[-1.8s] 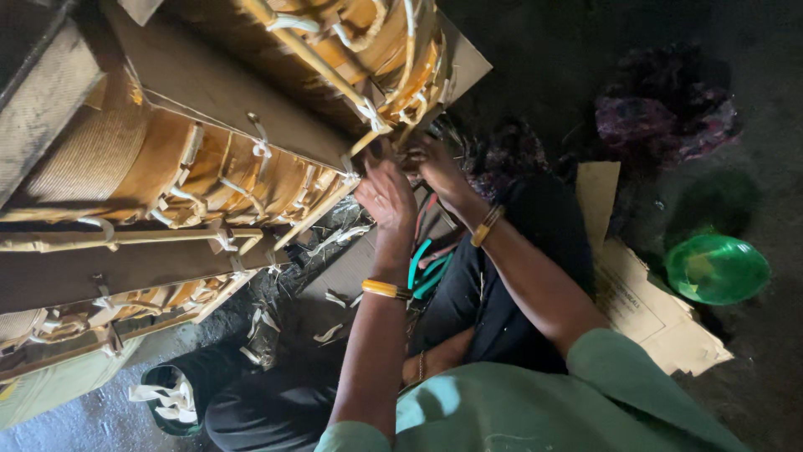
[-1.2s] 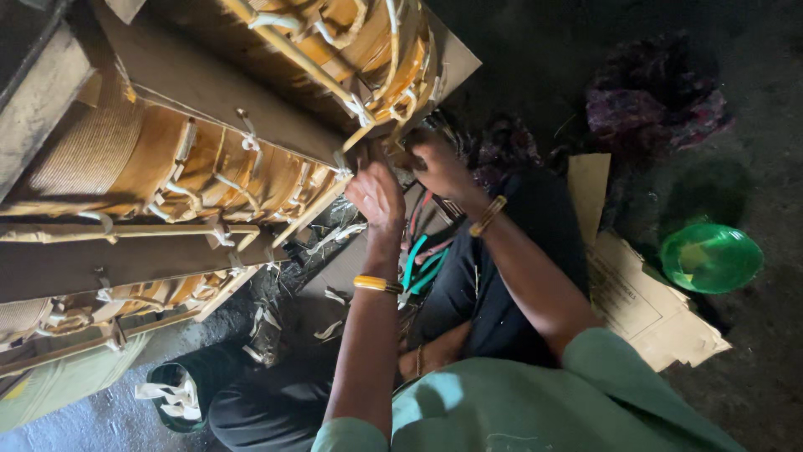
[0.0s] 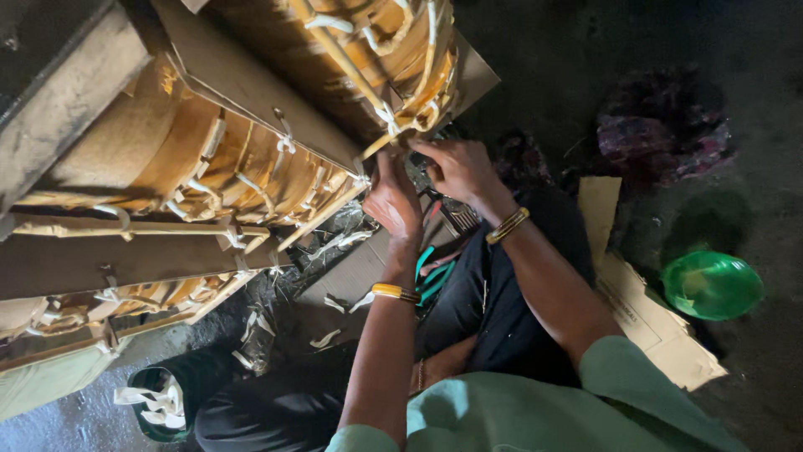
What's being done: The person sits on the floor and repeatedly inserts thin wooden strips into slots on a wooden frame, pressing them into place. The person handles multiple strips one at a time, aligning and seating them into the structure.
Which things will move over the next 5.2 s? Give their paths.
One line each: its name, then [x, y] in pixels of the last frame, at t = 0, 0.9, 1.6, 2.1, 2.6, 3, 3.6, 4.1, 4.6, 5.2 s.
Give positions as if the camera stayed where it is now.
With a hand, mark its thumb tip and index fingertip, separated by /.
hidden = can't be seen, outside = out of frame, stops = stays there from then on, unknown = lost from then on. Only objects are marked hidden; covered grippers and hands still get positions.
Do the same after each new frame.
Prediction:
folded brown paper strip: [404, 146] [425, 164] [418, 151] [419, 155] hidden hidden hidden hidden hidden hidden
left hand: [397, 155]/[391, 148] [403, 153]/[396, 155] [410, 144]/[399, 143] [404, 153]/[397, 142] [407, 159]/[401, 147] [410, 150]/[402, 148] [410, 149]/[407, 158] [406, 142]/[401, 147] [406, 158]/[399, 153] [401, 151]/[401, 142]
right hand: [428, 166]/[409, 139] [435, 172]/[440, 150] [429, 179]/[429, 172] [431, 174]/[429, 173] [413, 141]/[401, 140] [431, 152]/[422, 148] [427, 156]/[408, 138] [425, 165]/[420, 155] [417, 158]/[406, 147] [439, 177]/[435, 174]

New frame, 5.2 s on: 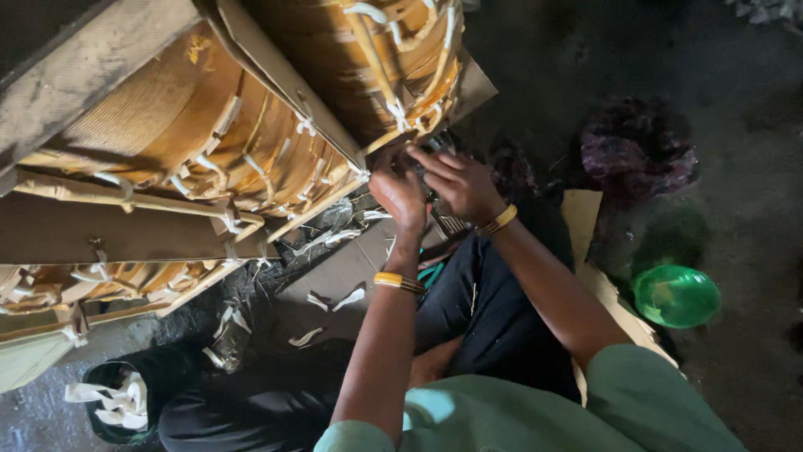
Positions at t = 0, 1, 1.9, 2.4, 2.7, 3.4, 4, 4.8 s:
tan cardboard strip: [581, 223] [583, 213] [540, 258] [538, 276] [557, 278] [488, 294] [438, 259] [450, 286]
left hand: [400, 151]/[400, 143] [394, 146]/[387, 159] [498, 259]/[500, 250] [487, 270]/[501, 267] [506, 289]/[510, 280] [450, 320]/[453, 312] [406, 299]/[410, 282] [433, 250]/[436, 237]
right hand: [435, 179]/[432, 176] [576, 204]/[586, 187] [574, 257]/[570, 246] [589, 276]/[575, 275] [623, 262]/[611, 239] [576, 236]/[605, 212] [655, 300]/[696, 288] [460, 268]/[448, 265]

